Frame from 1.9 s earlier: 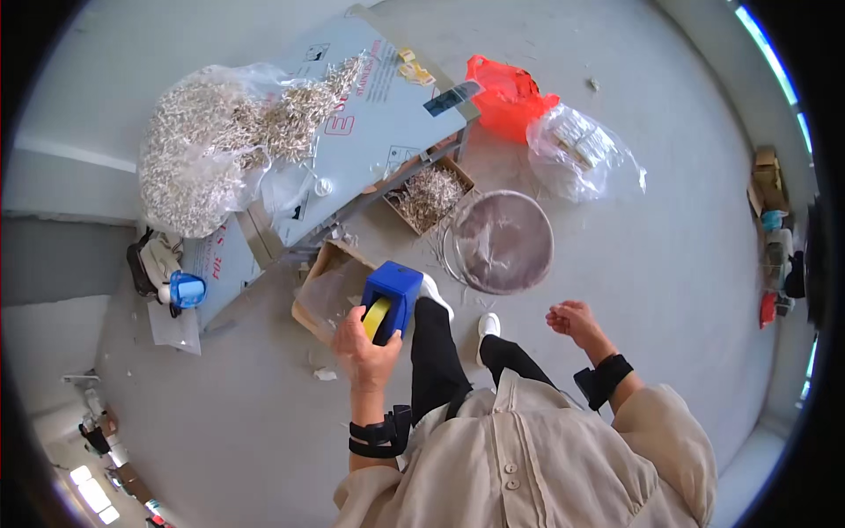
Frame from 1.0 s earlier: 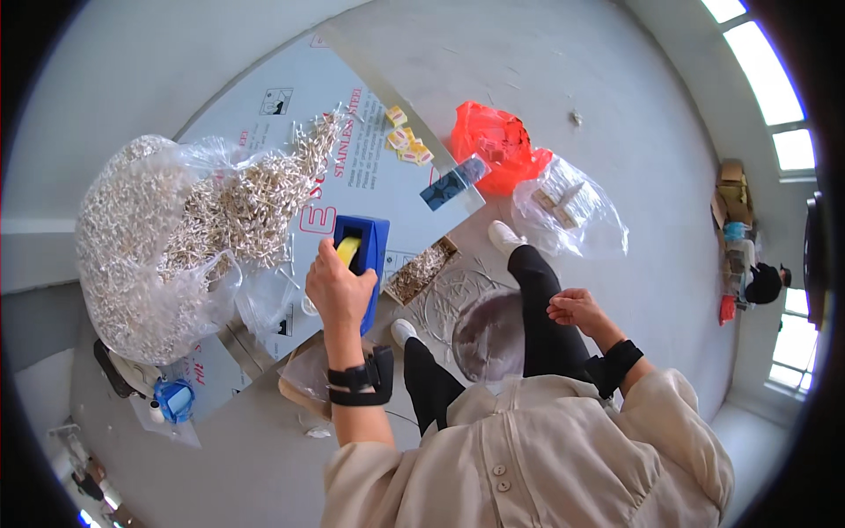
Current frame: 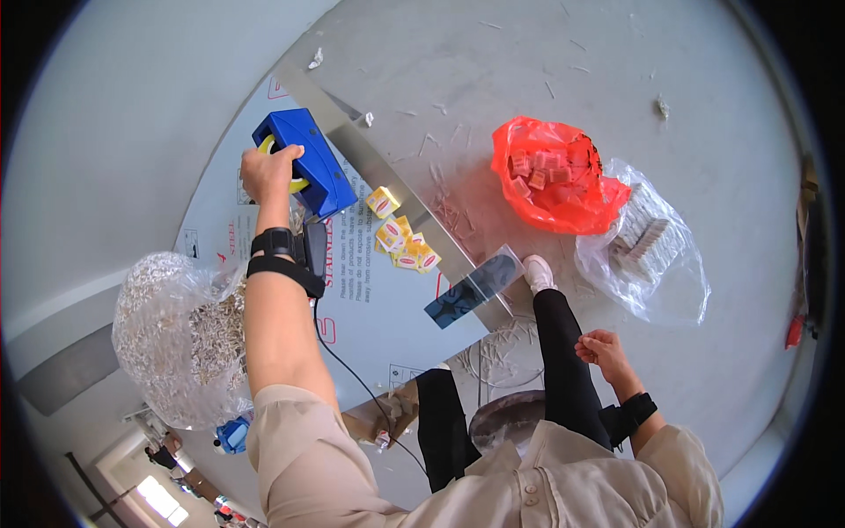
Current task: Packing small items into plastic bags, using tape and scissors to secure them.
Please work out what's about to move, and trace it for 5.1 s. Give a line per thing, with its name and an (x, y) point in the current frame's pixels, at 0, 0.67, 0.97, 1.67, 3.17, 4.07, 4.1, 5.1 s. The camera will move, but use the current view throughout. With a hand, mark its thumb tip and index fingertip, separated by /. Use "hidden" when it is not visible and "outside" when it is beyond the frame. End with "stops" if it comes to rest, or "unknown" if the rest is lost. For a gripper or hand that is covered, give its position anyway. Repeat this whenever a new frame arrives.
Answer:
blue tape dispenser with yellow roll: (306, 164) (324, 155) stops
left hand: (294, 151)/(261, 157) (318, 136)/(289, 145) (275, 142)/(237, 152) (377, 473)/(371, 472) (429, 271)/(427, 270) (420, 266)/(416, 265) stops
right hand: (585, 336)/(580, 339) (592, 328)/(587, 332) (588, 308)/(584, 312) (513, 319)/(511, 319) (487, 325)/(488, 325) (482, 318)/(483, 315) stops

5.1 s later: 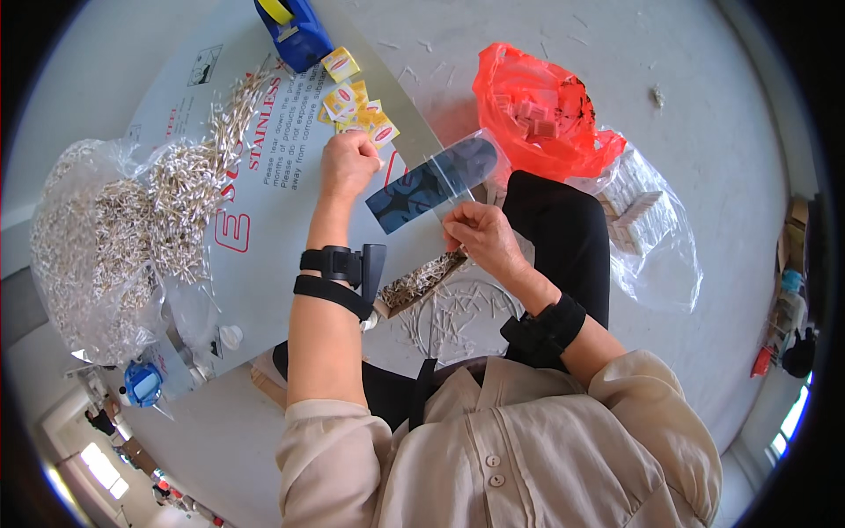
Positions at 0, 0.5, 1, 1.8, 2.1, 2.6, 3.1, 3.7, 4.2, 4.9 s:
loose pile of yellow labels: (358, 114) (358, 114) (358, 114) (358, 114) (358, 114) (344, 108) (330, 103) stops
right hand: (449, 226)/(450, 231) (449, 225)/(448, 231) (448, 226)/(447, 232) (447, 228)/(446, 233) (442, 232)/(444, 232) (450, 237)/(454, 237) (466, 268)/(470, 277) (450, 277)/(456, 283) stops

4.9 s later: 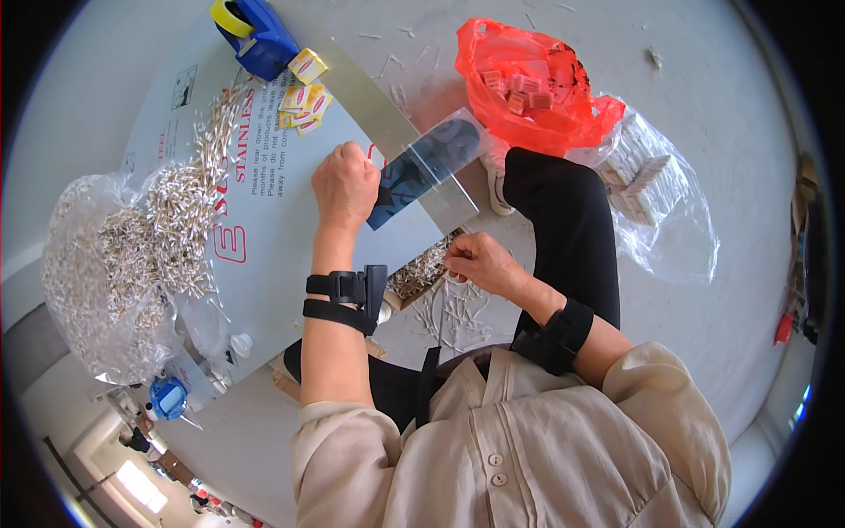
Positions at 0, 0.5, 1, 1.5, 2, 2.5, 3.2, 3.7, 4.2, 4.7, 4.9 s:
left hand: (360, 161)/(355, 161) (355, 167)/(352, 154) (359, 159)/(351, 157) (365, 159)/(356, 154) (367, 159)/(357, 153) (366, 159)/(357, 153) (361, 155)/(360, 151) (403, 235)/(396, 244) (400, 235)/(393, 246) stops
right hand: (448, 262)/(454, 268) (448, 261)/(454, 267) (440, 180)/(441, 179) (408, 119)/(405, 113) (401, 122)/(395, 112) (404, 121)/(398, 114) (400, 127)/(404, 120) (448, 252)/(458, 266) (436, 265)/(443, 275) stops

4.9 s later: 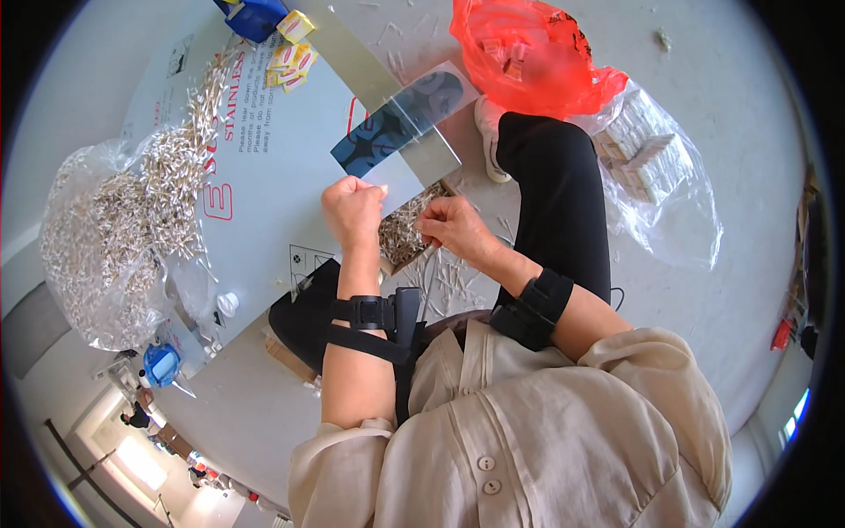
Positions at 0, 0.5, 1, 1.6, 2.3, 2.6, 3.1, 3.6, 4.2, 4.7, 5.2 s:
strip of clear tape: hidden hidden hidden hidden hidden hidden (402, 170) (400, 167) (400, 165) (400, 157) (387, 139)
left hand: (381, 188)/(375, 196) (381, 188)/(374, 194) (380, 185)/(374, 195) (379, 183)/(376, 191) (396, 173)/(391, 170) (393, 166)/(386, 162) (391, 171)/(390, 166) (392, 167)/(388, 168) (393, 178)/(389, 165) (397, 157)/(386, 156) (383, 140)/(375, 143)
right hand: (417, 224)/(423, 232) (418, 224)/(424, 232) (411, 196)/(415, 190) (399, 165)/(405, 156) (434, 178)/(444, 176) (431, 204)/(440, 203) stops

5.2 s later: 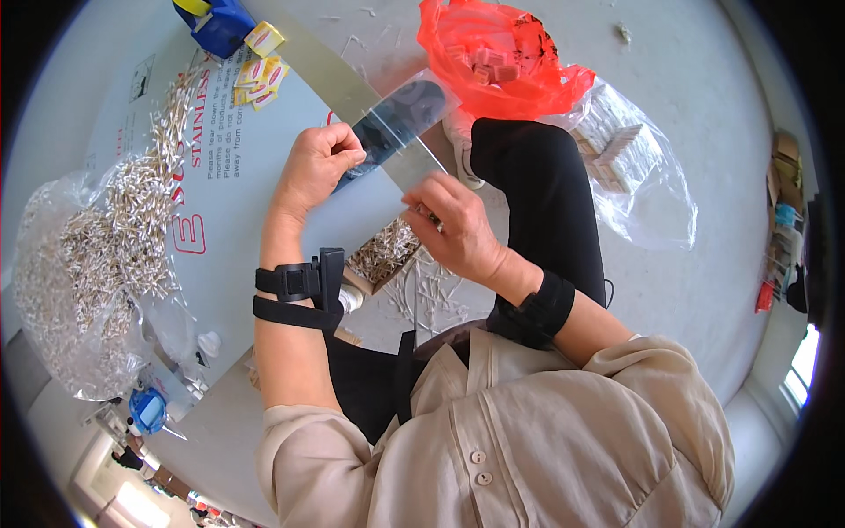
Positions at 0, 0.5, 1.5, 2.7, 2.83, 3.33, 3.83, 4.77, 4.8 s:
strip of clear tape: (366, 154) (366, 163) (353, 148) (316, 138) (276, 111) hidden hidden hidden hidden
left hand: (361, 155)/(354, 159) (364, 164)/(352, 165) (350, 145)/(341, 147) (303, 107)/(293, 110) (247, 83)/(243, 91) (201, 235)/(194, 244) (243, 337)/(242, 343) (342, 324)/(332, 315) (344, 311)/(334, 303)
right hand: (412, 218)/(409, 206) (365, 236)/(355, 191) (366, 233)/(363, 196) (367, 234)/(357, 191) (366, 238)/(356, 193) (373, 230)/(354, 187) (375, 220)/(357, 184) (385, 229)/(376, 210) (387, 234)/(380, 215)

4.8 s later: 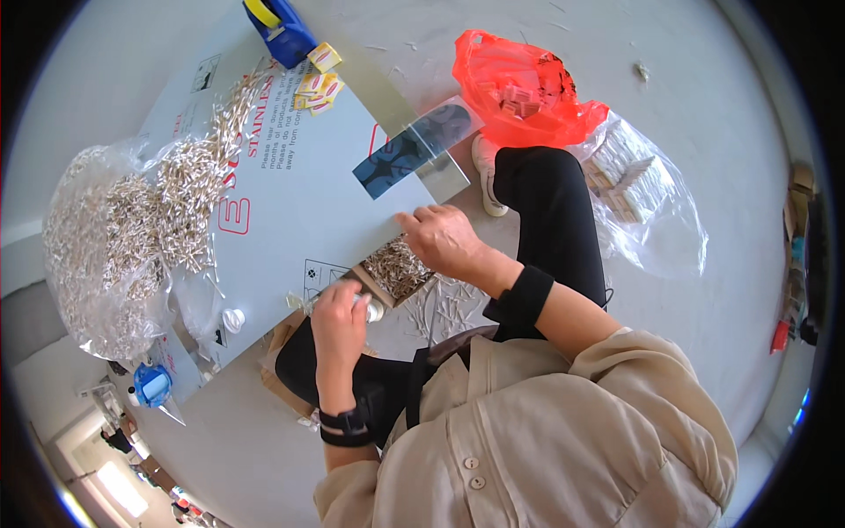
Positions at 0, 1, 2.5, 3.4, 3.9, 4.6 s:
left hand: (367, 300)/(359, 291) (410, 205)/(403, 213) (408, 200)/(401, 206) (409, 202)/(405, 194) (405, 187)/(402, 183) (416, 191)/(411, 188)
right hand: (413, 234)/(408, 217) (432, 212)/(434, 226) stops

